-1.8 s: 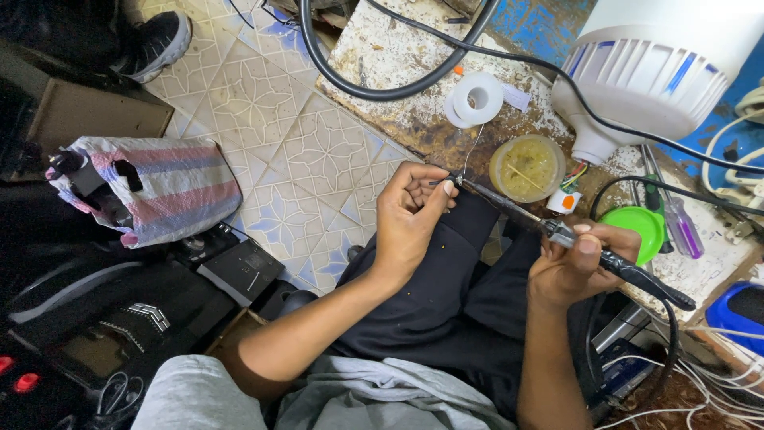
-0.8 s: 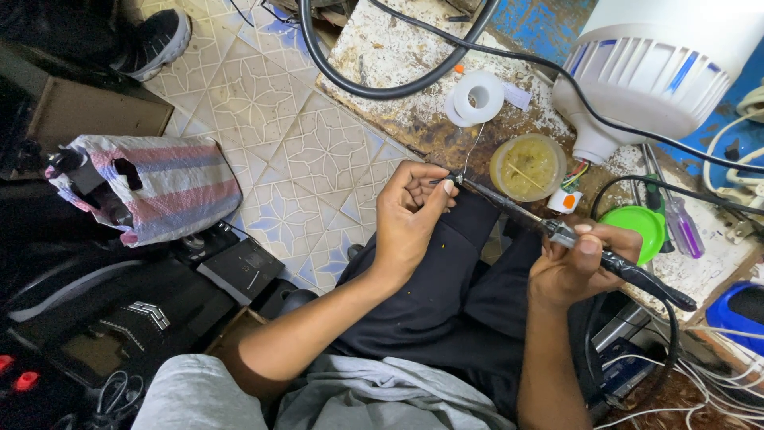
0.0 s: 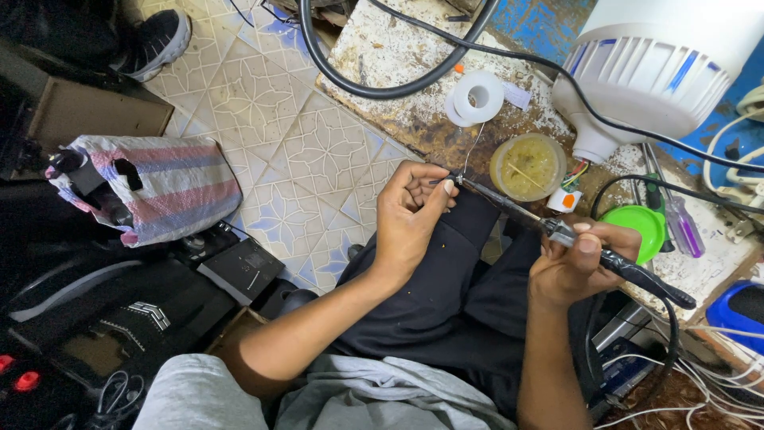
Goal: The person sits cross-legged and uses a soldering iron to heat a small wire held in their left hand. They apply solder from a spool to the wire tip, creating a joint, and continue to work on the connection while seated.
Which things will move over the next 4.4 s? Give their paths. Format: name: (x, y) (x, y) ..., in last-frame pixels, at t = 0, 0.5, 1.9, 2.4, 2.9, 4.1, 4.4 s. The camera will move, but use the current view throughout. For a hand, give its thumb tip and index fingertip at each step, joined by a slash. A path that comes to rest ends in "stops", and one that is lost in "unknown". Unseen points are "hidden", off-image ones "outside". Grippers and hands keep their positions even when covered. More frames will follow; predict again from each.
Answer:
soldering iron: (566, 234) (566, 234) (566, 233) (566, 234) (572, 241) outside outside
right hand: (589, 239)/(592, 238) (589, 240)/(588, 238) (591, 239)/(589, 238) (591, 239)/(591, 239) (603, 241)/(598, 235) outside outside

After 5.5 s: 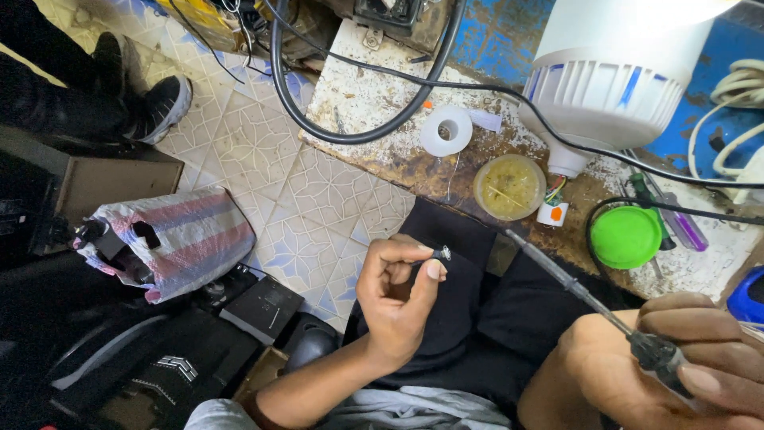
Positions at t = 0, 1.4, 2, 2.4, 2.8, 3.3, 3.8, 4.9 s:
soldering iron: (660, 358) (610, 315) (608, 313) (607, 306) stops
right hand: (753, 426)/(683, 377) (693, 338)/(643, 321) (688, 326)/(640, 321) (691, 338)/(642, 317) (689, 337)/(638, 316) (694, 330)/(643, 315) (691, 327)/(639, 318) (688, 319)/(639, 316)

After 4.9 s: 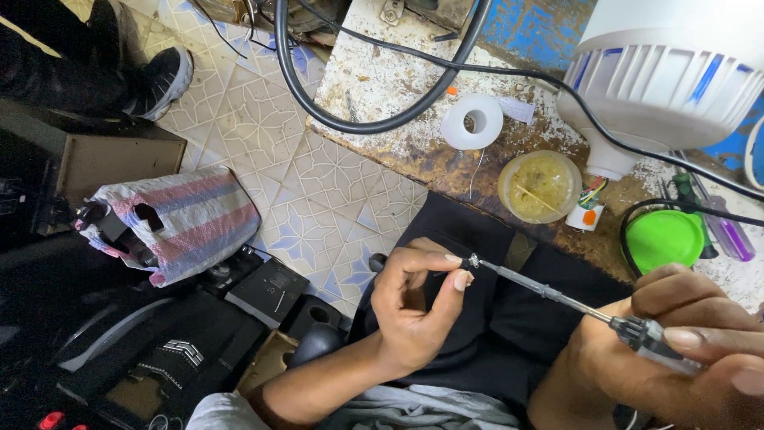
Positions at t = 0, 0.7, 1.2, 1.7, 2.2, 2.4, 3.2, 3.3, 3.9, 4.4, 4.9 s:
soldering iron: (648, 336) (580, 262) (572, 255) (602, 268) (624, 287) (624, 287) (628, 289) (626, 288) (629, 289) stops
small black wire connector with metal tip: (469, 263) (448, 226) (447, 225) (449, 225) (456, 238) stops
left hand: (461, 272)/(450, 265) (437, 230)/(433, 223) (436, 230)/(435, 223) (440, 230)/(436, 223) (447, 244)/(439, 238) (448, 247)/(440, 241) stops
right hand: (757, 372)/(685, 351) (605, 268)/(583, 254) (595, 260)/(576, 251) (661, 280)/(635, 269) (707, 304)/(642, 295) (706, 302)/(650, 295) (716, 305)/(649, 296) (714, 307)/(648, 293) (715, 307)/(649, 293) (719, 309)/(652, 298) (723, 310)/(654, 298)

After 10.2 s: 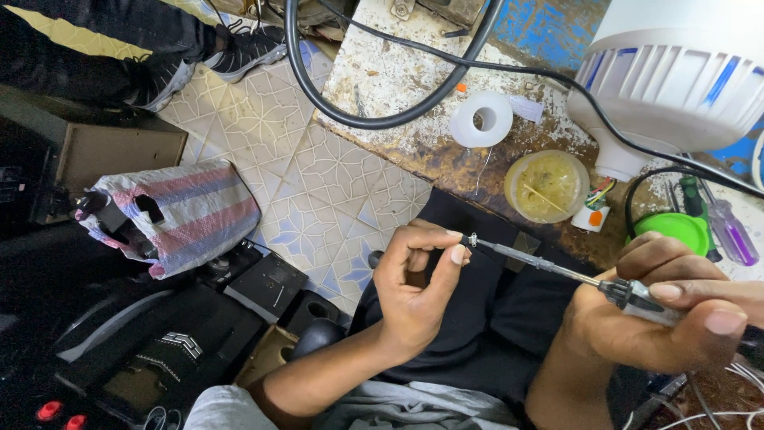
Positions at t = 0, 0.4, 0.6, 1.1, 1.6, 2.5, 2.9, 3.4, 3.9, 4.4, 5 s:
soldering iron: (636, 297) (639, 299) (637, 297) (636, 297) (636, 297) (644, 295) (682, 293) (721, 272) (685, 292) (646, 267) (644, 251)
right hand: (729, 318)/(661, 305) (733, 322)/(665, 303) (730, 317)/(664, 305) (729, 317)/(662, 304) (730, 315)/(662, 308) (739, 323)/(674, 300) (756, 344)/(709, 277) (746, 325)/(695, 298) (728, 314)/(708, 313) (682, 259)/(680, 251) (682, 237)/(682, 245)

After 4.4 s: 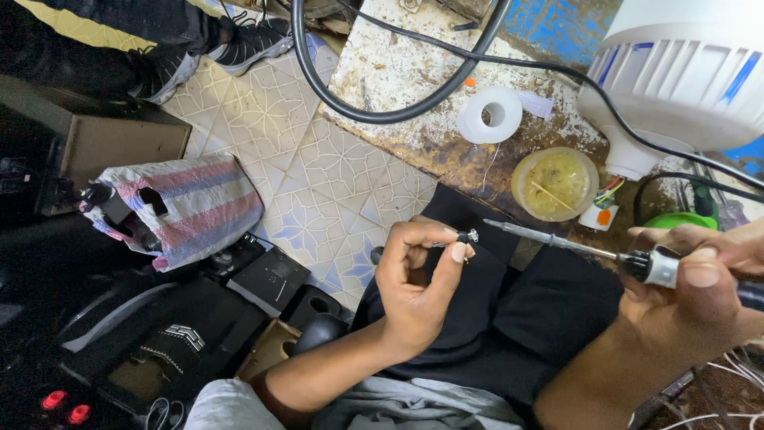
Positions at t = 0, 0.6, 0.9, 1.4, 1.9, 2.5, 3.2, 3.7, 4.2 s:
soldering iron: (657, 266) (657, 251) (655, 250) (651, 250) (652, 254) (650, 253) (654, 254) (662, 254) outside
small black wire connector with metal tip: (468, 236) (466, 236) (467, 235) (466, 235) (468, 235) (468, 235) (469, 236) (469, 235) (499, 252)
left hand: (457, 244)/(449, 240) (457, 245)/(447, 239) (458, 244)/(448, 238) (457, 245)/(448, 237) (458, 244)/(449, 237) (457, 244)/(449, 237) (459, 245)/(450, 237) (460, 244)/(450, 239) (490, 259)/(481, 249)
right hand: (695, 260)/(692, 251) (698, 236)/(697, 245) (696, 234)/(698, 243) (691, 235)/(692, 251) (694, 236)/(685, 247) (691, 236)/(678, 248) (696, 238)/(691, 247) (708, 241)/(701, 250) outside

